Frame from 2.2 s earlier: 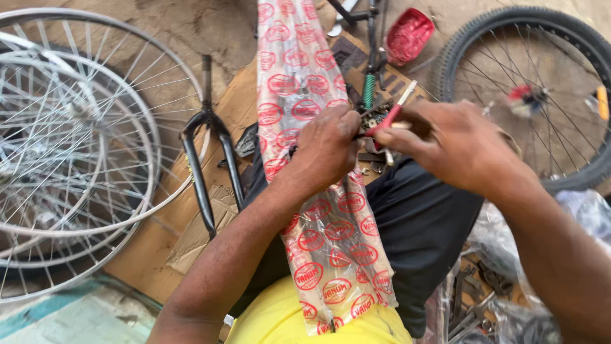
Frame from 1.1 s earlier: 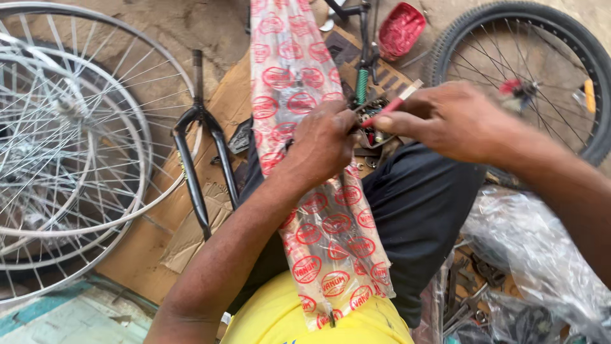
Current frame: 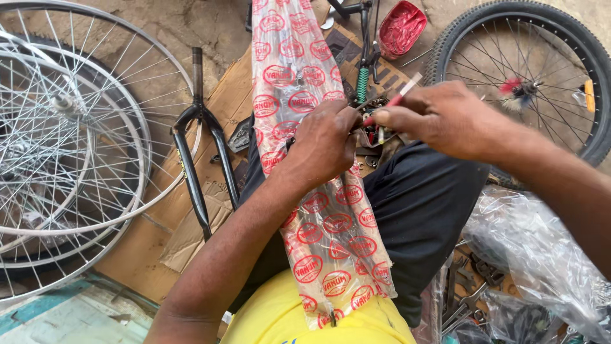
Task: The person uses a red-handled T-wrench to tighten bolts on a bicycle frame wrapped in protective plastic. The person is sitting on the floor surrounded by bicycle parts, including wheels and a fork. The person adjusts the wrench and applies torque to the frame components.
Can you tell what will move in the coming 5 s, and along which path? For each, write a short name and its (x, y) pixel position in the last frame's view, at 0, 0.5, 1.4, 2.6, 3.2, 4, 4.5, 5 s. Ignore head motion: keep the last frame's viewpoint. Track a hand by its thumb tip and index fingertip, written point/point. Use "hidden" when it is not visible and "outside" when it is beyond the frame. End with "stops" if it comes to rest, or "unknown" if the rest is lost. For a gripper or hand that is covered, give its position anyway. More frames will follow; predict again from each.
red-handled three-way hex wrench: (389, 108) (383, 139) (398, 138) (384, 118) (390, 125) (395, 117) (442, 138) (384, 200)
long bicycle part in red-printed plastic wrap: (311, 155) (311, 156) (311, 116) (308, 152) (315, 152) stops
left hand: (351, 133)/(352, 126) (357, 145)/(349, 139) (346, 151)/(350, 144) (357, 145)/(350, 135) (365, 142)/(357, 132) (376, 148)/(368, 129) (366, 149)/(356, 109) (356, 212)/(350, 151)
right hand: (388, 121)/(390, 119) (396, 124)/(419, 118) (376, 142)/(410, 101) (364, 127)/(362, 120) (406, 135)/(405, 120) (388, 135)/(386, 124) (407, 139)/(407, 119) (354, 204)/(348, 189)

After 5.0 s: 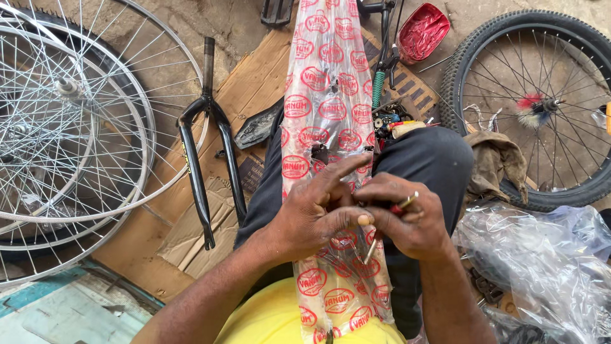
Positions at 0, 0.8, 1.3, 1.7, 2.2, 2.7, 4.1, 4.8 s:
red-handled three-way hex wrench: (395, 209) (352, 150) (341, 151) (343, 146) (351, 140) (359, 141) (383, 136) (373, 133)
long bicycle part in red-printed plastic wrap: (329, 153) (330, 157) (327, 158) (327, 162) (331, 158) (334, 159) (342, 156) (343, 159)
left hand: (365, 218)/(365, 155) (321, 165)/(315, 122) (325, 163)/(305, 111) (325, 162)/(306, 114) (327, 154)/(314, 113) (331, 153)/(323, 110) (344, 164)/(340, 127) (359, 158)/(352, 147)
right hand: (364, 211)/(359, 194) (337, 147)/(332, 131) (336, 152)/(325, 133) (324, 142)/(336, 138) (335, 143)/(336, 133) (342, 142)/(336, 130) (358, 118)/(367, 128) (413, 129)/(396, 114)

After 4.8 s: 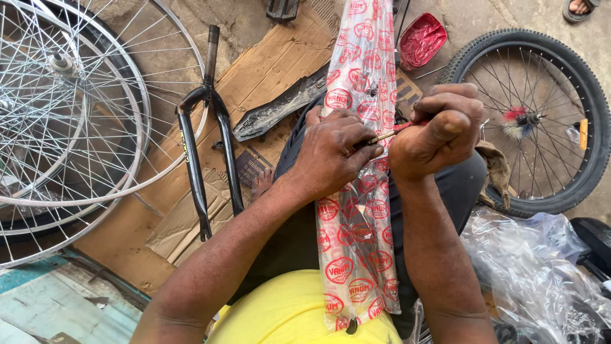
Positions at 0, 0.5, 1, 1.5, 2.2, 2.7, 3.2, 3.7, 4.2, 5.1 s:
red-handled three-way hex wrench: (406, 127) (399, 152) (421, 129) (406, 143) (416, 136) (419, 134) (423, 137) (421, 131) (419, 131) (417, 126)
left hand: (380, 153)/(374, 142) (378, 151)/(377, 139) (377, 152)/(374, 139) (373, 149)/(372, 141) (368, 153)/(373, 137) (374, 154)/(369, 140) (371, 151)/(367, 143) stops
right hand: (453, 124)/(428, 110) (406, 144)/(380, 128) (406, 122)/(402, 106) (393, 136)/(412, 135) (430, 129)/(446, 101) (444, 137)/(441, 113) (434, 141)/(437, 134) (423, 137)/(428, 136) (420, 125)/(444, 138) (416, 129)/(441, 137)

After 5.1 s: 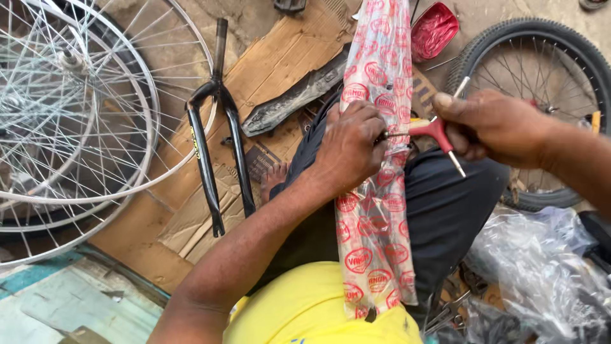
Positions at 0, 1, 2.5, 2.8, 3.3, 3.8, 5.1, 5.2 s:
red-handled three-way hex wrench: (436, 129) (435, 143) (440, 134) (439, 133) (441, 119) (435, 138) (432, 135) (429, 133)
long bicycle part in red-printed plastic wrap: (376, 148) (378, 157) (381, 153) (383, 152) (382, 154) (386, 156) (382, 152) (379, 151)
left hand: (388, 152)/(384, 142) (381, 146)/(383, 137) (382, 141)/(385, 137) (383, 142)/(387, 137) (388, 146)/(387, 138) (384, 149)/(381, 144) (382, 142)/(387, 134) (383, 140)/(384, 137)
right hand: (437, 132)/(461, 140) (439, 124)/(451, 133) (450, 123)/(464, 128) (467, 150)/(444, 116) (415, 130)/(411, 96) (451, 103)/(469, 74) (418, 112)/(441, 97) (421, 108)/(442, 95)

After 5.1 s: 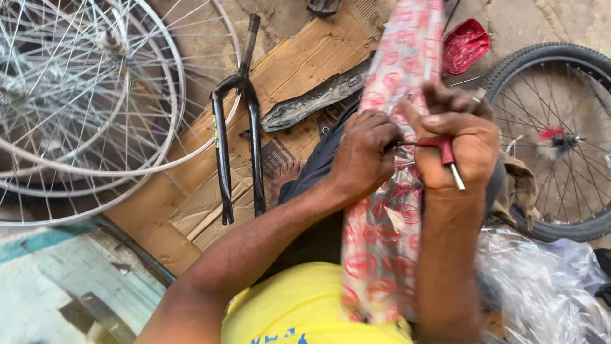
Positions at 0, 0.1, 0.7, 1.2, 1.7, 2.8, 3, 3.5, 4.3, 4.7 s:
red-handled three-way hex wrench: (444, 143) (441, 141) (435, 145) (447, 132) (449, 151) (434, 137) (431, 141) (427, 139) (428, 132) (422, 146)
left hand: (393, 146)/(399, 139) (394, 145)/(395, 142) (390, 144)/(396, 140) (393, 151)/(402, 150) (394, 163)/(395, 158) (407, 149)/(399, 142) (400, 153)/(399, 140) (401, 148)/(394, 142) (390, 156)/(398, 134) (391, 159)/(393, 149)
right hand: (432, 120)/(456, 107) (435, 116)/(458, 105) (425, 138)/(435, 124) (407, 148)/(399, 118) (456, 124)/(478, 104) (448, 136)/(438, 113) (455, 144)/(431, 118) (413, 136)/(429, 116) (388, 156)/(381, 142) (415, 124)/(434, 119)

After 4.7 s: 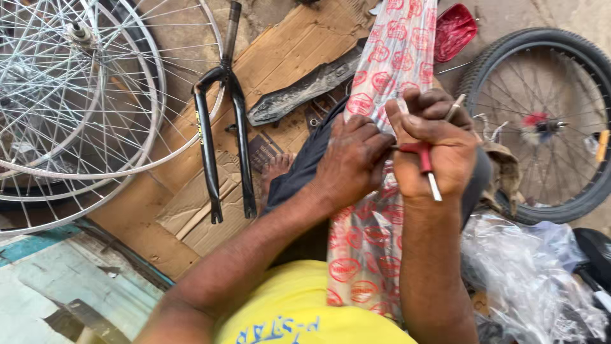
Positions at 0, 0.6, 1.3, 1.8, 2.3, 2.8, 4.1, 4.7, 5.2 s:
red-handled three-way hex wrench: (422, 148) (417, 152) (413, 141) (422, 147) (425, 162) (408, 149) (424, 153) (419, 146) (419, 144)
left hand: (389, 159)/(391, 148) (387, 157)/(387, 144) (382, 162)/(391, 144) (388, 157)/(391, 145) (384, 163)/(393, 147) (382, 163)/(390, 147) (399, 162)/(398, 124) (391, 156)/(387, 150) (398, 158)/(390, 144)
right hand: (414, 125)/(434, 121) (411, 147)/(414, 122) (385, 157)/(375, 128) (414, 122)/(444, 87) (427, 155)/(422, 134) (407, 152)/(423, 154) (427, 160)/(411, 140) (408, 143)/(421, 134) (405, 147)/(412, 130)

